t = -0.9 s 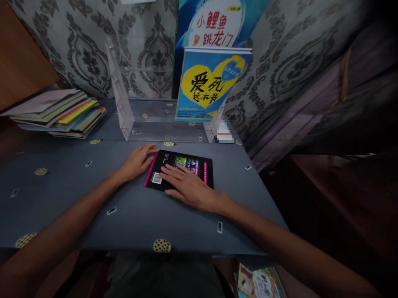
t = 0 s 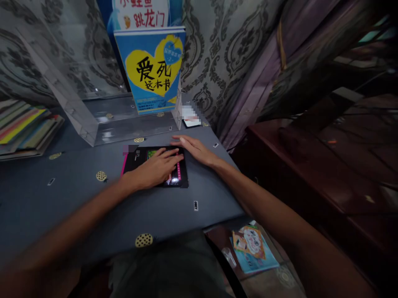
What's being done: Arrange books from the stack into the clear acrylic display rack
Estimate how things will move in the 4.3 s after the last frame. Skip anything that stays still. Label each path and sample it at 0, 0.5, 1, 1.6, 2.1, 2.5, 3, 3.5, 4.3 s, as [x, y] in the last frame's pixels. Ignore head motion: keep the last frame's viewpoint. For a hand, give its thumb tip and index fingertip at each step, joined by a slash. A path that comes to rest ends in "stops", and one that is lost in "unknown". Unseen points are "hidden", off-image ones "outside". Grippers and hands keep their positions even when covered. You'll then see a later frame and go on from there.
magenta and black book with purple burst cover: [155, 166] [154, 166] [156, 162] [147, 149] [156, 167] [158, 169] [158, 168] [156, 168] [155, 168]
left hand: [172, 168]/[183, 160] [151, 193]/[168, 184] [134, 180]/[145, 173] [117, 150]/[121, 159] [129, 161]/[132, 158] [134, 166]/[138, 156] [135, 163]/[138, 159] [139, 154]/[141, 153] [139, 155]/[140, 154]
right hand: [179, 137]/[169, 137] [175, 144]/[167, 141] [173, 148]/[166, 148] [171, 148]/[168, 152] [169, 149]/[175, 159] [124, 169]/[122, 151] [157, 148]/[154, 137] [173, 144]/[163, 144] [153, 238]/[140, 202]

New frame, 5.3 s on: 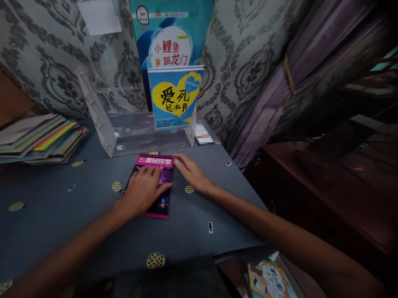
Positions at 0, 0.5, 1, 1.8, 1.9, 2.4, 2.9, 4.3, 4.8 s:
magenta and black book with purple burst cover: [151, 184] [150, 184] [150, 183] [147, 184] [144, 186] [135, 178] [136, 180] [136, 181] [143, 184]
left hand: [169, 182]/[160, 172] [176, 192]/[168, 173] [177, 192]/[168, 173] [170, 188]/[164, 172] [163, 191]/[164, 175] [153, 189]/[156, 183] [164, 184]/[158, 182] [130, 166]/[129, 165] [130, 172]/[131, 168]
right hand: [174, 160]/[169, 158] [169, 158]/[166, 154] [172, 151]/[171, 147] [168, 170]/[171, 175] [167, 167]/[168, 174] [171, 164]/[170, 168] [172, 164]/[170, 168] [166, 182]/[162, 185] [168, 165]/[162, 168]

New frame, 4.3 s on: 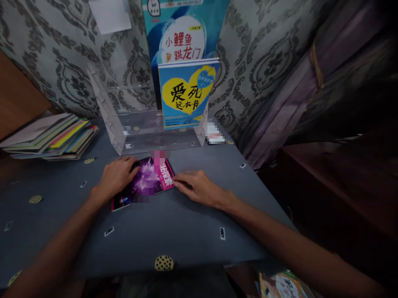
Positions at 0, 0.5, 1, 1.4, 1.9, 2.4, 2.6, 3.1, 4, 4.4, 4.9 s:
magenta and black book with purple burst cover: [144, 180] [151, 183] [154, 180] [154, 181] [155, 180] [155, 181] [154, 181] [153, 184] [151, 184] [155, 179] [155, 169]
left hand: [138, 165]/[137, 163] [138, 171]/[140, 167] [160, 195]/[158, 187] [164, 210]/[165, 199] [163, 207]/[170, 200] [163, 208]/[166, 204] [161, 207]/[165, 204] [152, 176]/[156, 178] [143, 164]/[144, 160] [143, 163]/[146, 157] [137, 156]/[140, 151]
right hand: [174, 182]/[171, 186] [176, 165]/[171, 167] [177, 165]/[169, 164] [178, 177]/[170, 174] [176, 185]/[167, 184] [174, 198]/[169, 202] [167, 220]/[172, 226] [159, 209]/[156, 183] [161, 218]/[162, 178] [170, 189]/[170, 162] [176, 168]/[178, 147]

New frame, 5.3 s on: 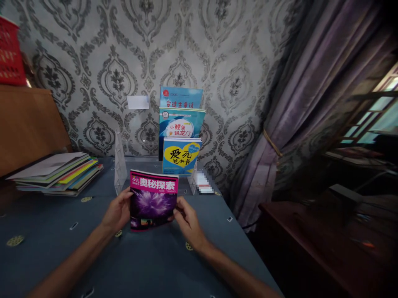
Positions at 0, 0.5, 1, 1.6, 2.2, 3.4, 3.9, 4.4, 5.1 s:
magenta and black book with purple burst cover: [152, 200] [151, 201] [147, 194] [134, 180] [123, 149] [141, 145] stops
left hand: [135, 193]/[141, 182] [134, 197]/[140, 193] [132, 185]/[132, 187] [124, 167]/[130, 164] [104, 141]/[110, 138] [125, 142]/[130, 140] [126, 136]/[130, 138] [120, 138]/[128, 135] [124, 137]/[133, 134]
right hand: [172, 207]/[170, 210] [171, 204]/[166, 203] [165, 178]/[162, 177] [154, 170]/[152, 167] [170, 149]/[172, 138] [172, 152]/[173, 145] stops

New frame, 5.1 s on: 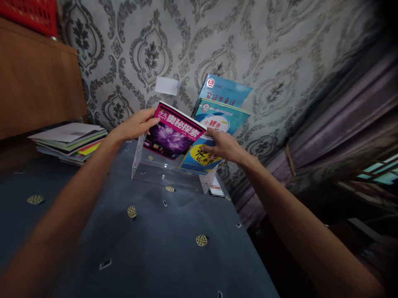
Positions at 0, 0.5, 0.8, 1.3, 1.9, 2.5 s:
magenta and black book with purple burst cover: [172, 133] [166, 129] [168, 130] [170, 129] [169, 144] [183, 130]
left hand: [161, 121]/[167, 120] [155, 117]/[160, 117] [160, 118]/[161, 120] [171, 117]/[167, 119] [161, 144]/[158, 144] [175, 134]/[174, 133]

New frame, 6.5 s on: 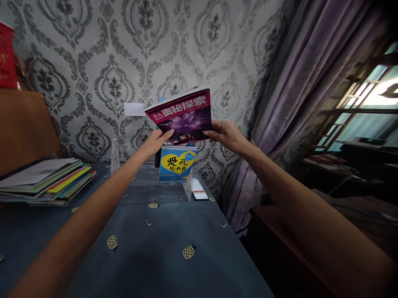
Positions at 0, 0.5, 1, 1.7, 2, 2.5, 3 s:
magenta and black book with purple burst cover: [182, 118] [179, 126] [173, 134] [175, 147] [176, 149] [176, 146] [180, 145]
left hand: [175, 130]/[171, 138] [170, 136]/[165, 148] [161, 138]/[164, 150] [161, 150]/[162, 159] [160, 153]/[160, 164] [162, 164]/[156, 143] unknown
right hand: [203, 134]/[202, 135] [194, 145]/[199, 149] [196, 138]/[188, 153] [198, 144]/[182, 153] [199, 146]/[184, 155] [201, 153]/[186, 153] [202, 155]/[187, 153]

